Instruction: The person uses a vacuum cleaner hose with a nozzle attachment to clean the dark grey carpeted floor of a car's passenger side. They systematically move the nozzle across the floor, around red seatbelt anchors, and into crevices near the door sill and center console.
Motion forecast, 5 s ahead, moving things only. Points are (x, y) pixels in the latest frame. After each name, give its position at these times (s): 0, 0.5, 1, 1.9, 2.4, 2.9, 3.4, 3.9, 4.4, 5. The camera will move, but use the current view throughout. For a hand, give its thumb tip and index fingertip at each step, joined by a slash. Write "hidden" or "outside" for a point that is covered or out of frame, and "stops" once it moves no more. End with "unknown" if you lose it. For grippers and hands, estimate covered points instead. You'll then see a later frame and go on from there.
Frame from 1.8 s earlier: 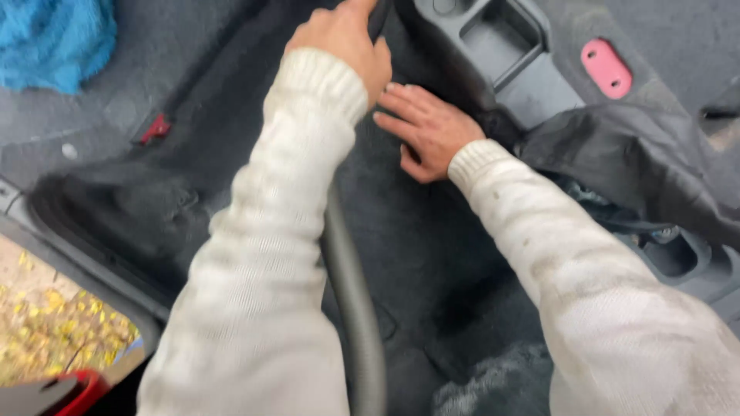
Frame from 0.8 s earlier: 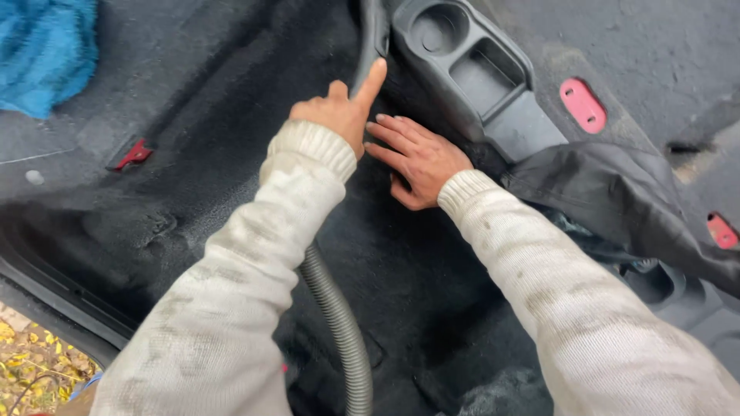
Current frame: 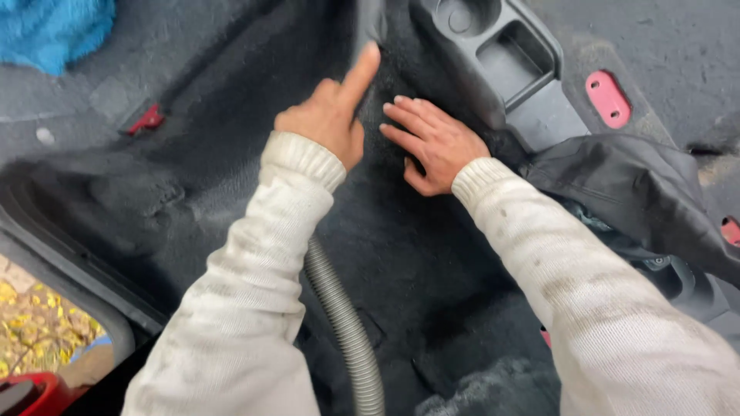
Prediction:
grey ribbed vacuum hose with nozzle: (320, 268) (295, 292) (312, 288) (289, 332) (271, 345) (341, 331) (339, 268) (320, 287) (287, 280) (289, 272)
left hand: (349, 123)/(369, 51) (319, 159)/(328, 93) (311, 154)/(295, 72) (282, 184)/(263, 120) (264, 195)/(231, 146) (319, 174)/(300, 142) (276, 143)/(250, 102) (283, 177)/(264, 146) (225, 224)/(208, 219) (210, 235)/(182, 225)
right hand: (413, 168)/(388, 131) (415, 164)/(389, 130) (411, 164)/(384, 131) (407, 160)/(380, 129) (409, 162)/(382, 133) (419, 153)/(398, 126) (409, 162)/(385, 135) stops

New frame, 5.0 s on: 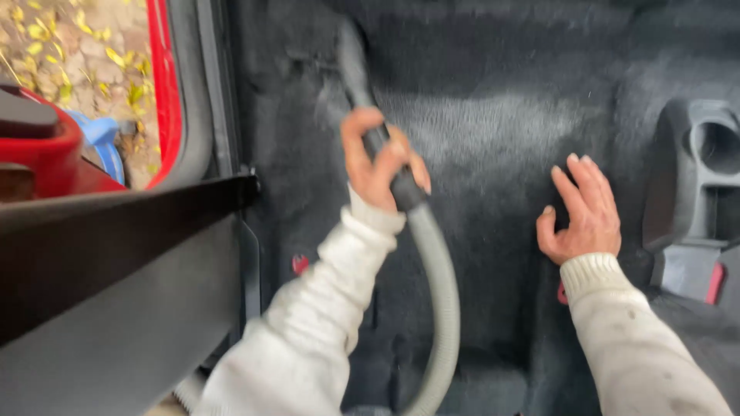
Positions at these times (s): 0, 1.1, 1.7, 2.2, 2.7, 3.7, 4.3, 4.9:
grey ribbed vacuum hose with nozzle: (423, 225) (356, 84) (362, 104) (350, 66) (349, 33) (379, 106) (362, 146) (317, 109)
left hand: (383, 136)/(360, 102) (367, 290)/(386, 261) (352, 157)/(352, 132) (343, 164)/(340, 138) (345, 158)/(342, 133) (348, 177)/(350, 155) (323, 174)/(317, 158) (311, 180)/(310, 169)
right hand: (553, 207)/(557, 170) (348, 125)/(380, 74) (364, 127)/(369, 70) (348, 98)/(366, 44) (338, 68)/(362, 28) (296, 31)/(323, 12) (293, 47)/(320, 32) (313, 129)/(335, 110)

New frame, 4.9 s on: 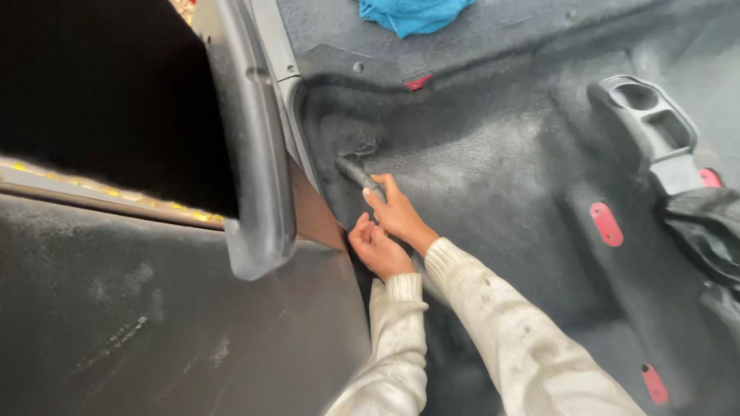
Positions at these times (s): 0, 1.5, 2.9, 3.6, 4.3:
grey ribbed vacuum hose with nozzle: (365, 181) (380, 186) (421, 215) (409, 313) (400, 292)
left hand: (376, 232)/(371, 225) (379, 237)/(380, 236) (401, 202)/(407, 179) (418, 161)/(399, 182) (423, 156)/(395, 172)
right hand: (368, 193)/(376, 179) (386, 191)/(393, 166) (447, 218)/(450, 208) (542, 205)/(526, 183) (544, 206)/(524, 185)

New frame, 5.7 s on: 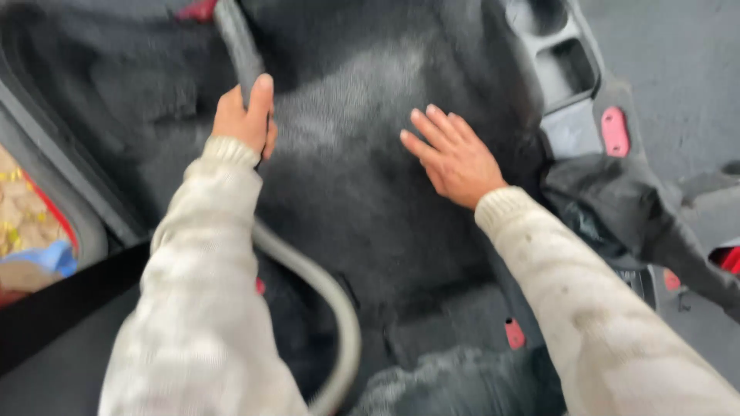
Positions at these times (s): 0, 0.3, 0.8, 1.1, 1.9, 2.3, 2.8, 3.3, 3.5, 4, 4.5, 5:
grey ribbed vacuum hose with nozzle: (273, 245) (273, 259) (283, 245) (279, 241) (301, 226) (291, 247) (302, 236) (308, 218) (310, 191) (334, 156) (339, 187) (349, 213)
left hand: (277, 84)/(271, 115) (306, 101)/(292, 127) (306, 92)/(299, 126) (303, 91)/(296, 125) (336, 82)/(326, 107) (353, 85)/(336, 107) (370, 73)/(356, 95) (390, 51)/(376, 86) (389, 39)/(382, 78) (408, 8)/(408, 57) (448, 54)/(440, 100) (427, 83)/(425, 40)
right hand: (428, 159)/(407, 130) (430, 158)/(408, 128) (428, 158)/(408, 130) (428, 153)/(407, 125) (431, 153)/(409, 124) (440, 156)/(409, 128) (441, 148)/(409, 120) (442, 155)/(411, 125) stops

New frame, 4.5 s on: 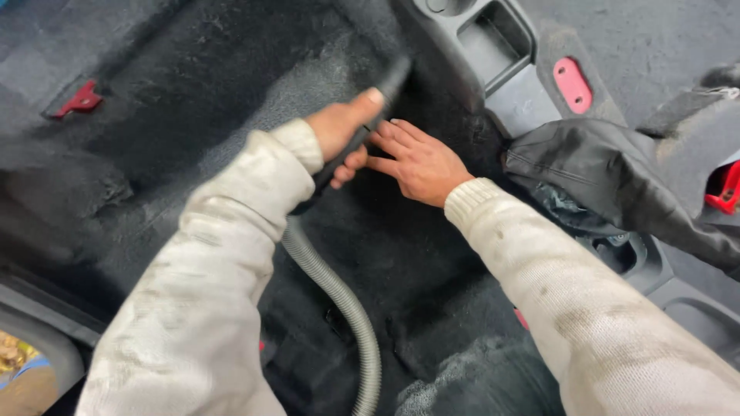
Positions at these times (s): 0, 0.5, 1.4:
grey ribbed vacuum hose with nozzle: (301, 247) (319, 271) (325, 275)
left hand: (367, 84)/(377, 126) (356, 117)/(340, 75) (340, 132)/(324, 93)
right hand: (396, 179)/(363, 160) (398, 182)/(366, 165) (399, 180)/(375, 173)

